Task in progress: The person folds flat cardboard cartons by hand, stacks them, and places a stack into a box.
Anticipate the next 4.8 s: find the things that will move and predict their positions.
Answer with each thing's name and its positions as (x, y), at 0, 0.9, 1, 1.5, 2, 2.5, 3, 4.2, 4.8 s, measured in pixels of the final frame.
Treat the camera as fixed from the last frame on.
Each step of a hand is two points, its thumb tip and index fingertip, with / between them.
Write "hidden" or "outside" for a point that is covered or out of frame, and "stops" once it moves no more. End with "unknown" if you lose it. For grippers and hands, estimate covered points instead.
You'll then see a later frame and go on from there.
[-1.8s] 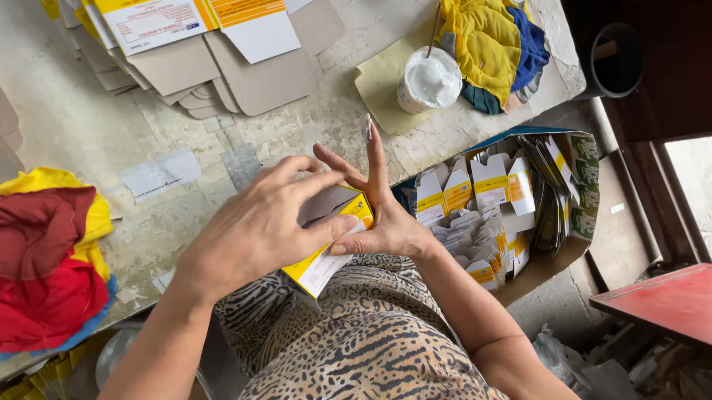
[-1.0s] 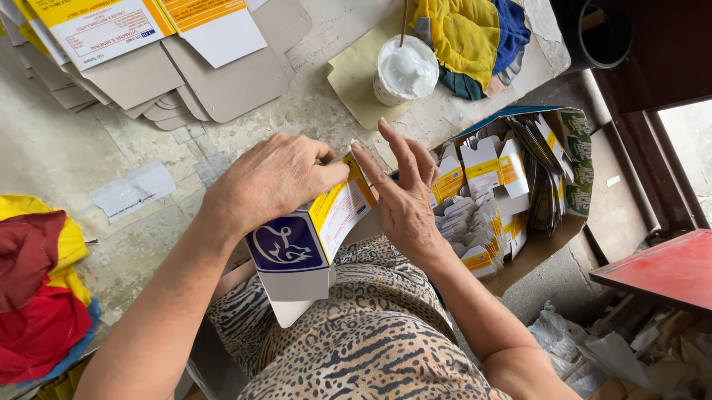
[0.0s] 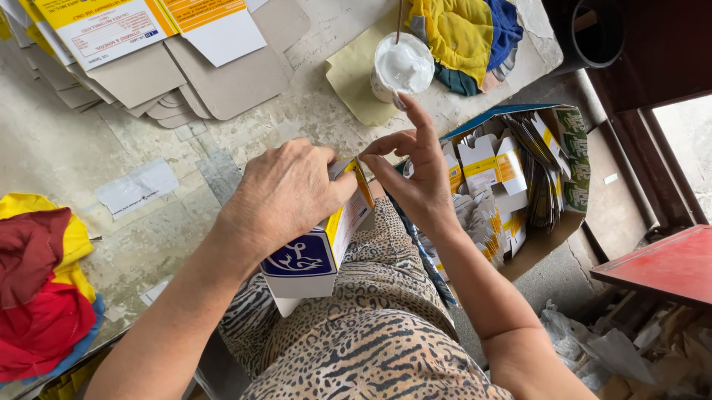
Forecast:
yellow and white cardboard carton: (320, 231) (285, 236) (279, 246) (249, 262) (243, 268) (232, 260) (248, 241) outside outside
left hand: (328, 187)/(326, 175) (309, 220)/(294, 119) (293, 227)/(287, 121) (219, 263)/(210, 248) (222, 292)/(201, 271) (191, 273)/(180, 265) (232, 250)/(222, 209) outside outside
right hand: (368, 162)/(400, 95) (354, 173)/(389, 80) (309, 164)/(343, 99) (269, 193)/(291, 136) (274, 223)/(291, 188) (259, 197)/(261, 173) (240, 180)/(194, 141) outside outside

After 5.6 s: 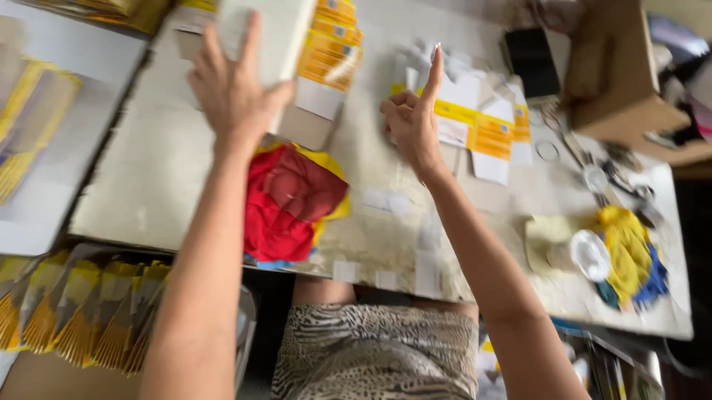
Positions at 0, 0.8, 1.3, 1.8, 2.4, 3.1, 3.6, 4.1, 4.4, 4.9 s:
yellow and white cardboard carton: (469, 131) (498, 122) (486, 267) (476, 270) (498, 276) (477, 271) (473, 270) (475, 274) (481, 269) (488, 282)
white rectangular block weight: (265, 39) (310, 127) stops
left hand: (287, 92)/(253, 20) (376, 197)/(355, 157) (444, 240)/(439, 256) (427, 268)/(426, 241) (433, 273)/(416, 223) (441, 282)/(421, 233) (440, 282)/(423, 234) (445, 284)/(425, 253) (429, 257)/(432, 241) (428, 269)/(436, 261)
right hand: (387, 109)/(441, 54) (482, 153)/(570, 121) (527, 313)/(567, 237) (470, 256)/(531, 221) (499, 272)/(537, 219) (503, 245)/(499, 225) (512, 252)/(496, 240) (464, 254)/(441, 239) (477, 260)/(522, 222) (508, 258)/(536, 232)

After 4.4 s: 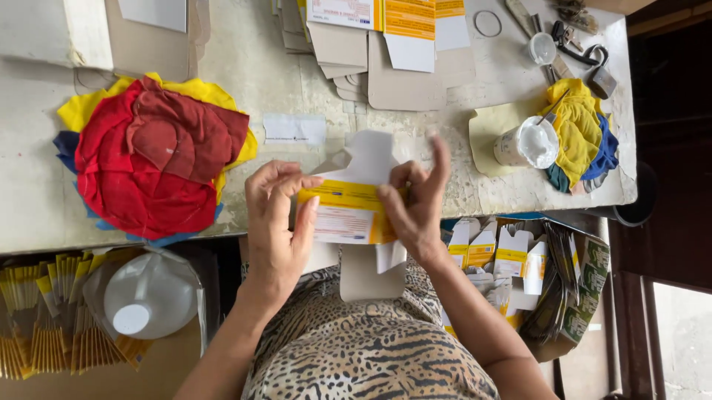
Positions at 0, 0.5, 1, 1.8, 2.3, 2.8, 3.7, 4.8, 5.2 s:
yellow and white cardboard carton: (354, 211) (359, 228) (345, 238) (283, 249) (154, 175) outside outside stops
yellow and white cardboard carton: (376, 31) (376, 31) (376, 31) (376, 31) (376, 31) (376, 31) (353, 41) (356, 208) (333, 208)
white rectangular block weight: (53, 33) (53, 33) (53, 33) (53, 33) (53, 33) outside outside stops
left hand: (313, 199)/(310, 178) (314, 212)/(320, 202) (294, 202)/(292, 199) (243, 215)/(227, 195) (79, 108)/(38, 76) outside (259, 90)/outside (319, 205)/(272, 142) (294, 206)/(288, 160)
right hand: (379, 190)/(425, 137) (407, 184)/(436, 148) (371, 180)/(388, 139) (332, 150)/(335, 103) (267, 106)/outside outside (377, 83)/(478, 1) (391, 198)/(446, 116) (535, 165)/(527, 128)

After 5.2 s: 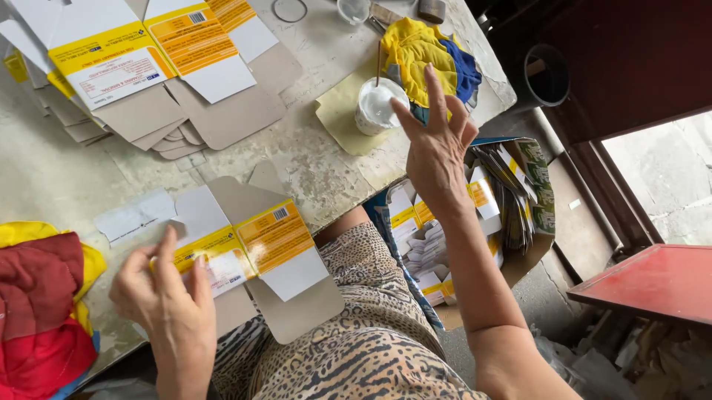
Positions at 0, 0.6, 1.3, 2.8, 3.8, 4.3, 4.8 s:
yellow and white cardboard carton: (247, 250) (245, 247) (235, 260) (224, 297) outside outside outside
left hand: (201, 266)/(167, 230) (246, 260)/(183, 229) (244, 262)/(186, 248) (199, 277)/(184, 272) outside outside outside
right hand: (423, 133)/(398, 103) (319, 175)/(285, 172) (229, 224)/(181, 219) (234, 220)/(204, 181) outside outside (196, 99)/outside

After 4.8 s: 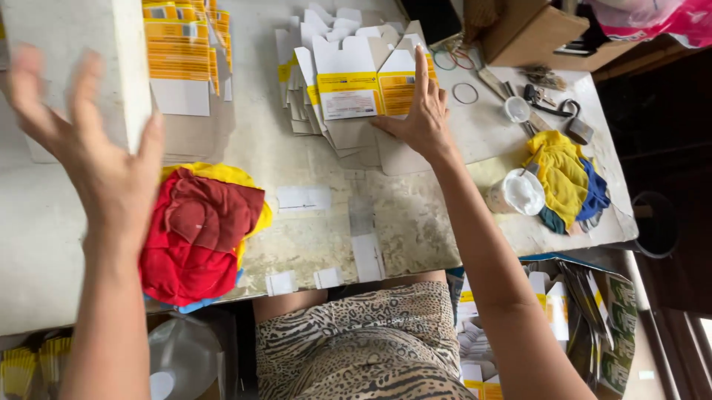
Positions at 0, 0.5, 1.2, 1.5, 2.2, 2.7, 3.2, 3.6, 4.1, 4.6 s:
yellow and white cardboard carton: (376, 98) (390, 95) (374, 251) (364, 251) (373, 252) (378, 256) (374, 251) (374, 253) (374, 253) (366, 260)
left hand: (158, 132)/(102, 83) outside/(444, 351) (343, 229)/(333, 262) (333, 229)/(342, 239) (336, 253)/(310, 218) (362, 267)/(331, 237) (364, 262)/(327, 229) (364, 262)/(327, 227) (365, 262)/(330, 236) (332, 263)/(309, 245)
right hand: (374, 130)/(423, 53) (394, 115)/(467, 55) (398, 276)/(439, 194) (397, 213)/(449, 168) (450, 226)/(470, 182) (525, 199)/(522, 175) (507, 197)/(514, 167) (432, 212)/(416, 202) (400, 214)/(386, 199) (384, 236)/(384, 203)

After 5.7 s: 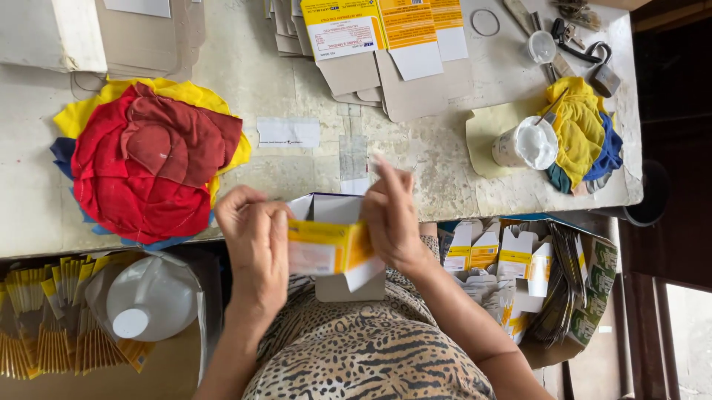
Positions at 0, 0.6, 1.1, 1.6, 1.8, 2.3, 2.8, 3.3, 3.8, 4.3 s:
yellow and white cardboard carton: (332, 242) (291, 242) (126, 102) outside outside outside outside outside outside hidden
yellow and white cardboard carton: (376, 36) (376, 36) (376, 36) (376, 36) (376, 36) (369, 33) (351, 144) (363, 202) (354, 205) (344, 205)
white rectangular block weight: (50, 33) (50, 33) (50, 33) outside outside outside outside outside outside hidden
left hand: (281, 214)/(283, 212) (256, 214)/(238, 179) (100, 45)/outside outside outside (139, 28)/outside (311, 119)/(306, 77) (330, 170)/(328, 201) (316, 194)/(278, 139) (297, 196)/(283, 150)
right hand: (368, 193)/(392, 151) (344, 154)/(350, 103) (314, 52)/outside outside outside (378, 69)/outside (393, 186)/(486, 94) (414, 156)/(456, 111) (385, 192)/(440, 141) (528, 170)/(530, 139)

